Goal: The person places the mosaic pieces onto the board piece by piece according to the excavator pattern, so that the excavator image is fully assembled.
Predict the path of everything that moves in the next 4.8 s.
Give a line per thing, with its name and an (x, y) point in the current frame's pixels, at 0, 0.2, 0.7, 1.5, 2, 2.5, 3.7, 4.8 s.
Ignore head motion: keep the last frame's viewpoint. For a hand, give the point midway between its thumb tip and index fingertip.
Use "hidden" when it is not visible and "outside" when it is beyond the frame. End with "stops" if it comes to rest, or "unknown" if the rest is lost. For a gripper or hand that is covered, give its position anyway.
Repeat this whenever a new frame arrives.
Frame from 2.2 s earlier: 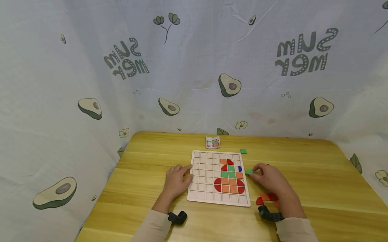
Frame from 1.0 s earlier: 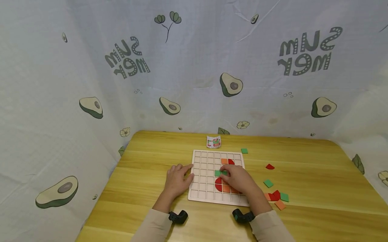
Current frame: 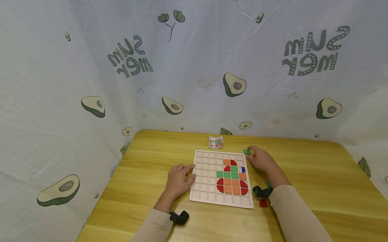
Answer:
green square tile: (247, 151) (247, 152) (248, 154) (220, 166) stops
right hand: (255, 153) (255, 154) (257, 156) (227, 168) (227, 169) (228, 169) (277, 172) (278, 176)

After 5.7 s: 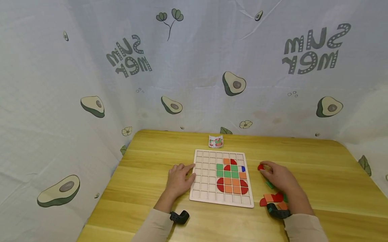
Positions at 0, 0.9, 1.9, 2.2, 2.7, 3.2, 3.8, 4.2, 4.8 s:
red quarter-circle tile: (261, 167) (227, 163) (219, 162) stops
orange square tile: (268, 198) (268, 198) (268, 198) (268, 198) (268, 198) (268, 198) (268, 198) (266, 194) (255, 185)
right hand: (269, 169) (236, 165) (226, 164) (226, 162) (236, 163) (263, 180) (277, 201) (276, 198) (264, 190)

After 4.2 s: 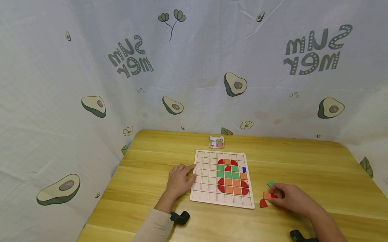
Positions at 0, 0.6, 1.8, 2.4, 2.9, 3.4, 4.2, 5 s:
orange square tile: (267, 196) (256, 186) (219, 170) (213, 167) stops
right hand: (277, 199) (266, 191) (227, 172) (222, 169) (233, 171) (253, 177) (273, 182) (280, 185)

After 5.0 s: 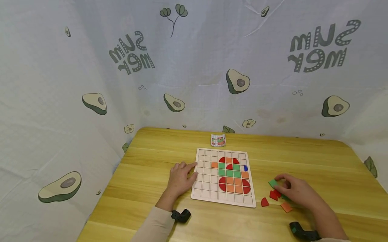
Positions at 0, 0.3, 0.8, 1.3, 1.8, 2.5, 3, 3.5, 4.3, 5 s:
green square tile: (273, 183) (271, 182) (269, 184) (258, 177) (220, 169) (207, 164) stops
right hand: (282, 184) (279, 185) (277, 187) (266, 182) (229, 173) (215, 167) (216, 166) (238, 170) (271, 200) (272, 206)

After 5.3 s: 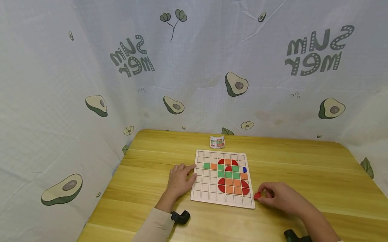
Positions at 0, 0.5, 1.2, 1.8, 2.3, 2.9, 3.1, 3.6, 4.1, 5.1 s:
red quarter-circle tile: (257, 196) (235, 180) (204, 169) (199, 164) stops
green square tile: (284, 197) (284, 197) (284, 197) (284, 197) (284, 197) (284, 197) (284, 197) (284, 197) (284, 198) (271, 188)
right hand: (266, 201) (243, 186) (213, 172) (207, 167) (211, 166) (234, 173) (246, 178) (281, 190) (294, 200) (280, 192)

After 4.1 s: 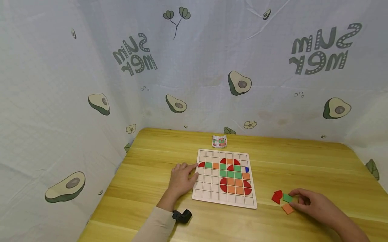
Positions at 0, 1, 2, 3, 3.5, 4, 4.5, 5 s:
green square tile: (287, 198) (274, 188) (225, 179) (201, 171) stops
right hand: (297, 201) (283, 193) (234, 183) (209, 174) (212, 172) (230, 174) (255, 186) (280, 201)

